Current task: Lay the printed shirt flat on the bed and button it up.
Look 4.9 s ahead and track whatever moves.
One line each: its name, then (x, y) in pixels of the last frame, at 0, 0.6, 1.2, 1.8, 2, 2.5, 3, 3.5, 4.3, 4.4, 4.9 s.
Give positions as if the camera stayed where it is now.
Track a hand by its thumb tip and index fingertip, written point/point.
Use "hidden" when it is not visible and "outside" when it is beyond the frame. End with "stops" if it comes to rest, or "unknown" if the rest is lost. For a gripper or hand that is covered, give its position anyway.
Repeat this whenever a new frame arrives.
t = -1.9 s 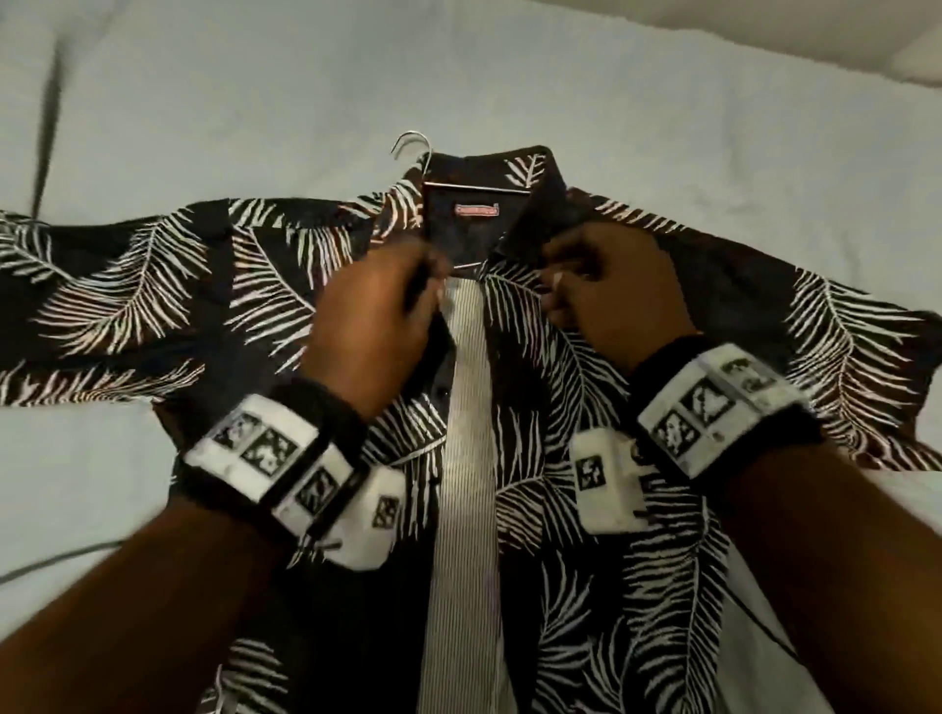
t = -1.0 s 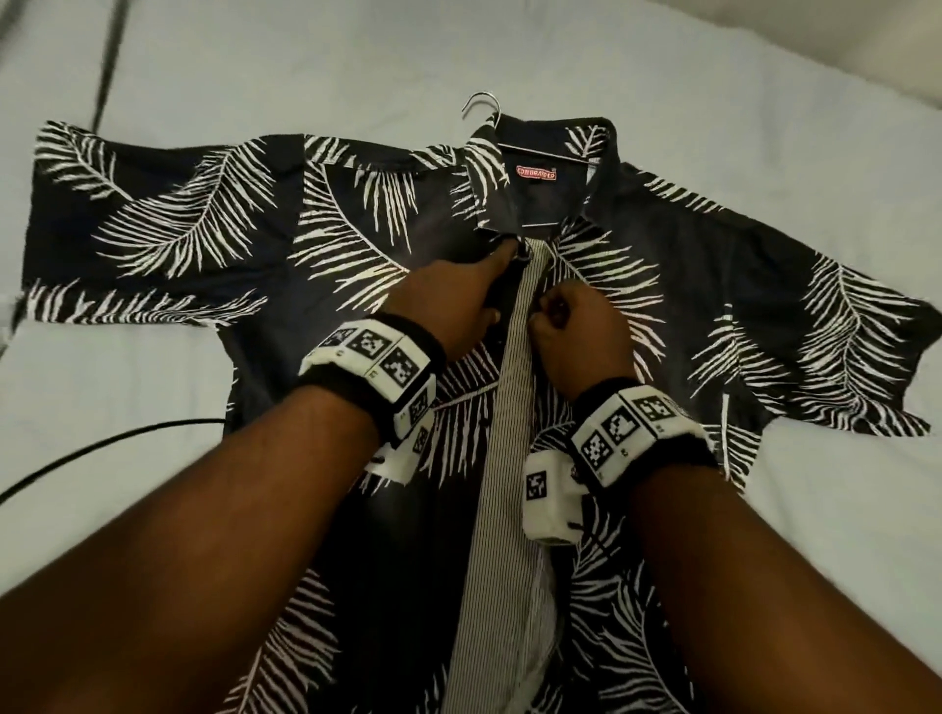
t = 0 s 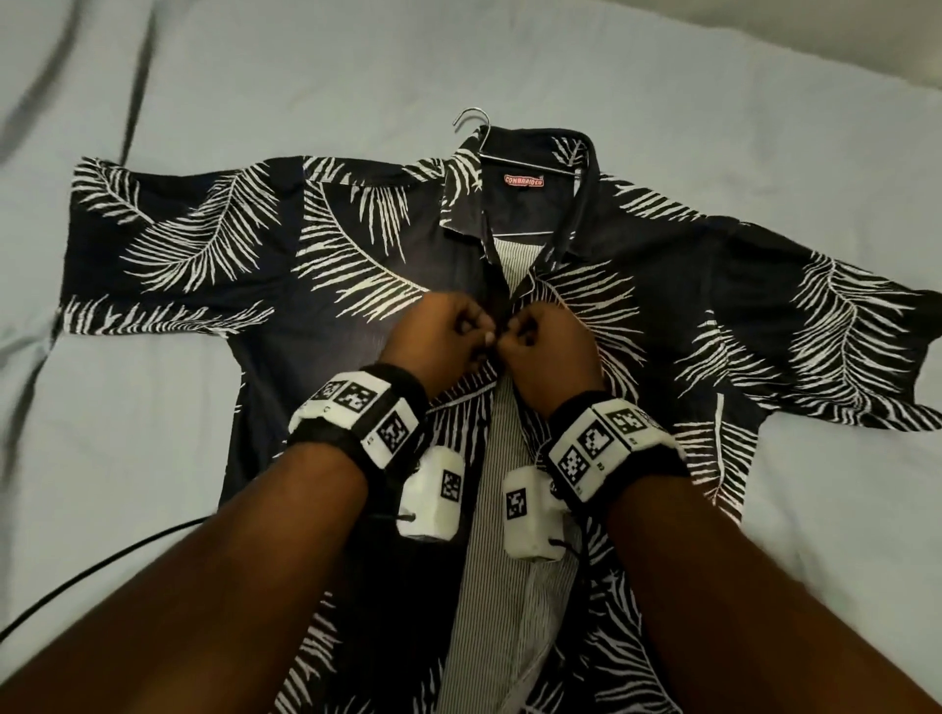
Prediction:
left hand: (480, 338)/(490, 339) (492, 330)/(494, 332) (487, 333)/(492, 335) (479, 336)/(488, 297) (484, 334)/(496, 291) (483, 329)/(494, 300) (481, 438)/(487, 404) (475, 425)/(477, 419) (470, 423)/(483, 405) (471, 424)/(482, 406) (478, 402)/(475, 412)
right hand: (496, 333)/(504, 333) (503, 343)/(502, 345) (495, 333)/(496, 345) (502, 336)/(498, 330) (497, 337)/(496, 322) (500, 344)/(499, 349) (513, 440)/(529, 413) (502, 422)/(509, 413) (491, 420)/(487, 416) (488, 421)/(483, 414) (485, 415)/(478, 421)

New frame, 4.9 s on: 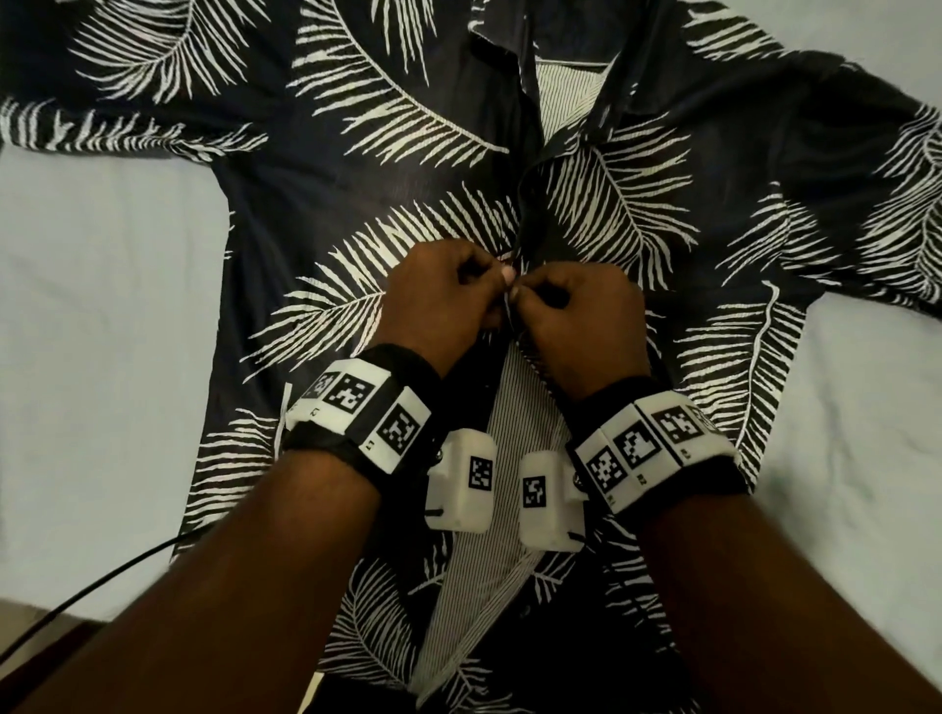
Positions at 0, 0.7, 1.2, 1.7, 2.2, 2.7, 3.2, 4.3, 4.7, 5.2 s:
black shirt with white leaf print: (506, 309) (503, 307) (506, 315) (507, 321) (498, 320) (497, 320) (494, 312) (496, 324) (496, 339) (487, 344)
left hand: (510, 263)/(505, 276) (493, 276)/(497, 270) (482, 413)/(490, 371) (484, 385)/(491, 381) (476, 390)/(481, 377) (485, 372)/(484, 372) (480, 373)/(489, 348) (460, 478)/(461, 470) (461, 480)/(469, 470) (456, 477)/(459, 483)
right hand: (519, 278)/(508, 286) (522, 273)/(516, 288) (517, 381)/(537, 367) (522, 380)/(532, 384) (502, 388)/(495, 382) (498, 389)/(486, 380) (500, 378)/(499, 377) (516, 466)/(525, 466) (483, 487)/(484, 483) (468, 491)/(466, 484)

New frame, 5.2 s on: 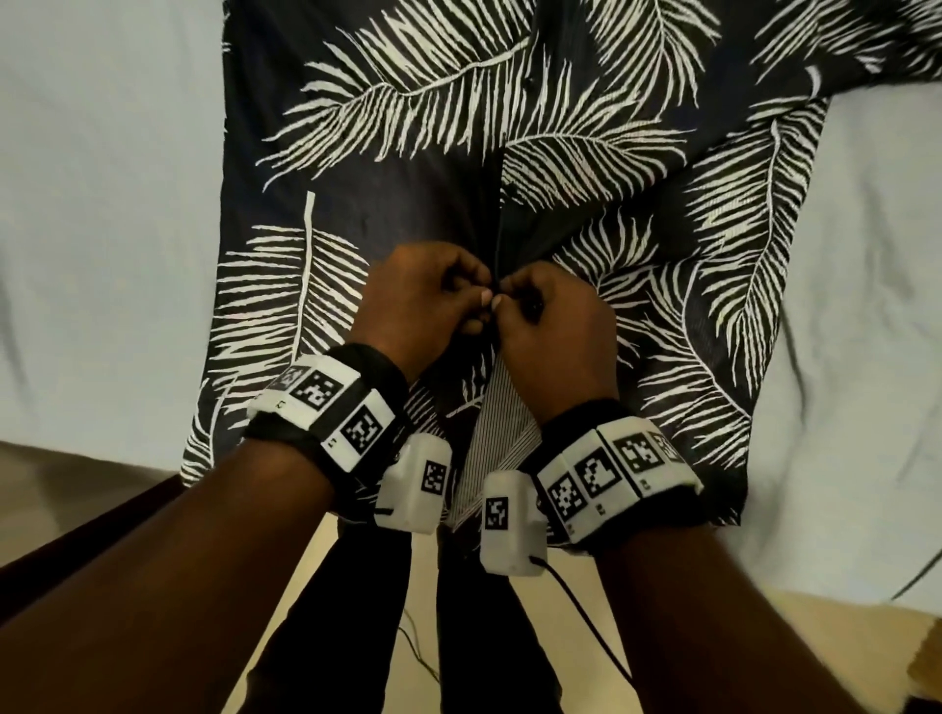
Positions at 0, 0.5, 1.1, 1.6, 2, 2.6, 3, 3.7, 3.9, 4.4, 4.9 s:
black shirt with white leaf print: (515, 115) (514, 115) (511, 117) (500, 178) (499, 176) (496, 186) (494, 188) (492, 203) (493, 203) (494, 275) (486, 308)
left hand: (486, 290)/(491, 287) (485, 281)/(488, 276) (470, 295)/(465, 271) (483, 389)/(483, 365) (469, 379)/(471, 372) (465, 384)/(470, 373) (468, 369)/(469, 371) (454, 371)/(465, 361) (455, 365)/(460, 341) (440, 506)/(459, 459) (455, 459)/(453, 454)
right hand: (501, 293)/(497, 291) (500, 284)/(499, 291) (533, 287)/(519, 290) (516, 375)/(523, 373) (495, 373)/(508, 381) (485, 383)/(484, 381) (480, 386)/(474, 388) (484, 365)/(482, 381) (485, 365)/(480, 377) (495, 460)/(500, 452) (536, 489)/(537, 480)

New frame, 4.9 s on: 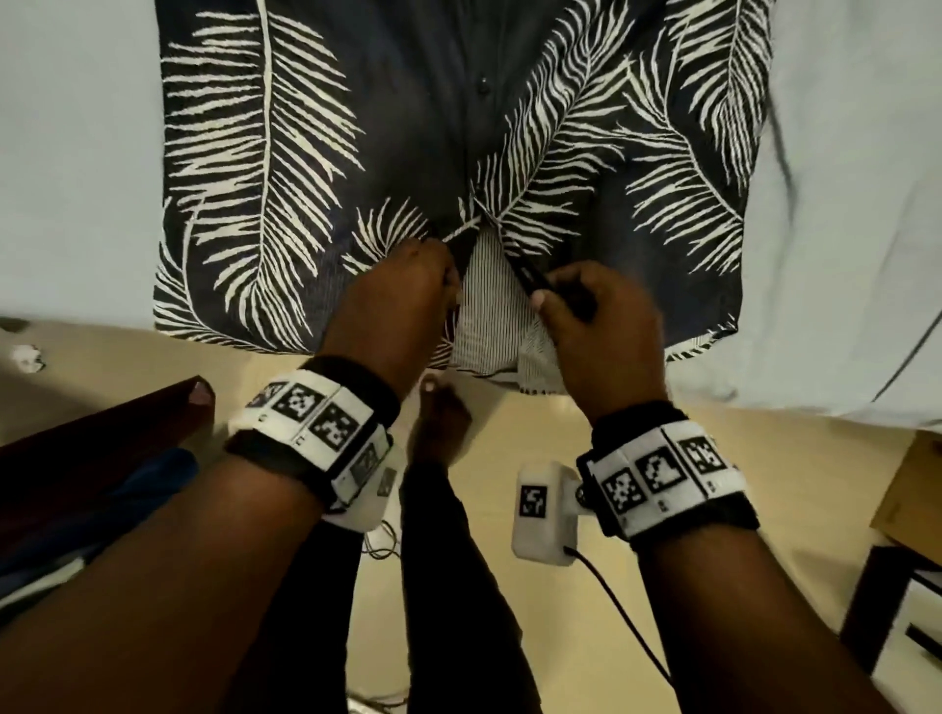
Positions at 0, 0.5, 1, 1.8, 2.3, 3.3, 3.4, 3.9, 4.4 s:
black shirt with white leaf print: (474, 81) (475, 86) (473, 90) (478, 101) (485, 87) (486, 70) (487, 71) outside outside
left hand: (453, 283)/(450, 281) (445, 285)/(454, 275) (451, 292)/(457, 282) (454, 275)/(458, 275) (464, 281)/(444, 262) (440, 387)/(437, 394) (424, 409)/(418, 401) (217, 327)/(198, 324) (6, 154)/(9, 210)
right hand: (542, 292)/(541, 283) (484, 279)/(501, 270) (478, 288)/(482, 285) (473, 284)/(467, 285) (481, 287)/(461, 288) (750, 363)/(730, 368) (753, 332)/(734, 351) (729, 328)/(719, 369) (729, 245)/(755, 250)

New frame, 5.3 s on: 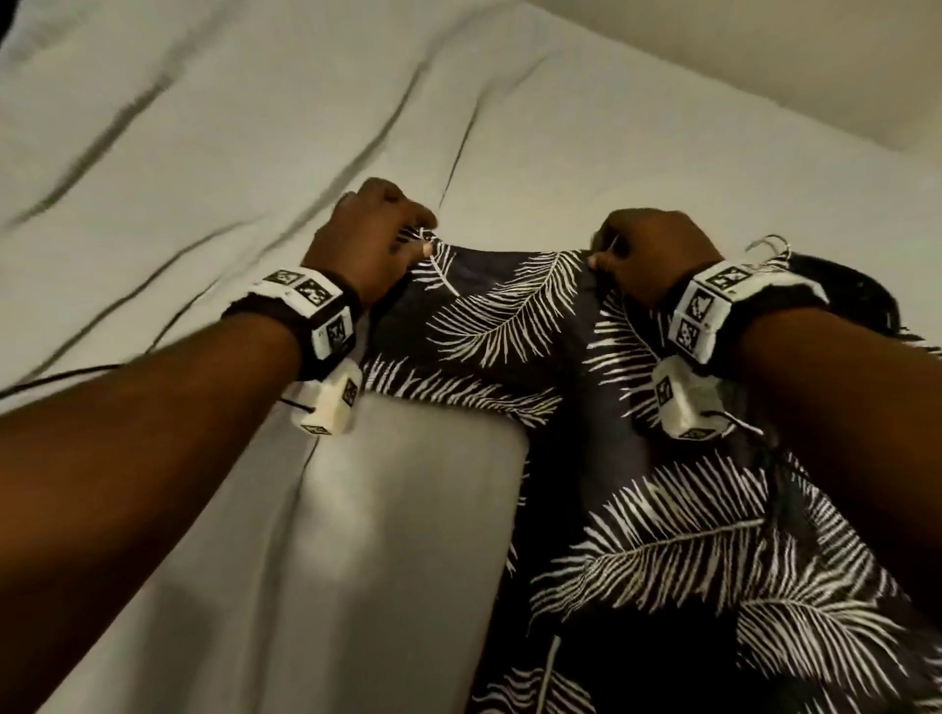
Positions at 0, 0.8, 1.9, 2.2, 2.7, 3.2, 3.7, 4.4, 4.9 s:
black shirt with white leaf print: (743, 574) (762, 558) (737, 613) (734, 610) (729, 598) (751, 618) (752, 620) (755, 626) (740, 606)
left hand: (423, 243)/(425, 225) (412, 373)/(384, 374) outside outside outside outside outside outside outside
right hand: (588, 258)/(595, 259) (568, 411)/(579, 408) (522, 467)/(517, 456) (526, 455)/(513, 461) (518, 451)/(508, 434) outside/(546, 712) outside outside outside

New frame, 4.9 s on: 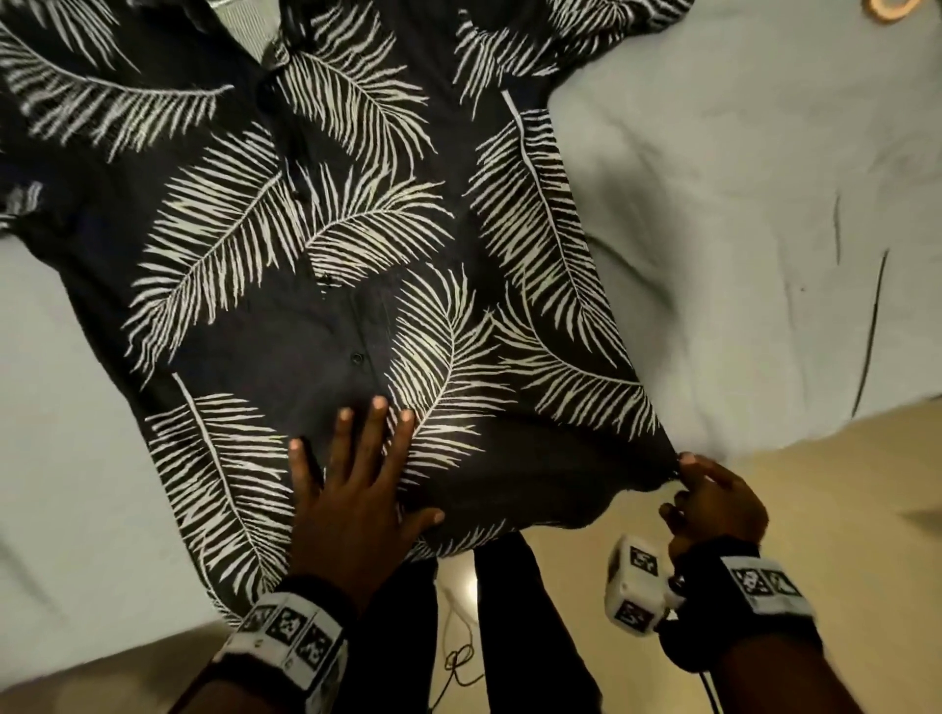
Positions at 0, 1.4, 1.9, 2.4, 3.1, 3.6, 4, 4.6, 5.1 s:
black shirt with white leaf print: (316, 243) (327, 264) (306, 237) (323, 219) (349, 202) (363, 198) (367, 198) (369, 193) (359, 222)
left hand: (440, 513)/(403, 421) (454, 553)/(484, 527) (399, 344)/(421, 317) outside outside outside outside outside outside
right hand: (679, 453)/(681, 450) (680, 449)/(682, 450) (699, 255)/(697, 284) outside/(668, 5) outside (683, 5)/outside (706, 36)/outside outside outside

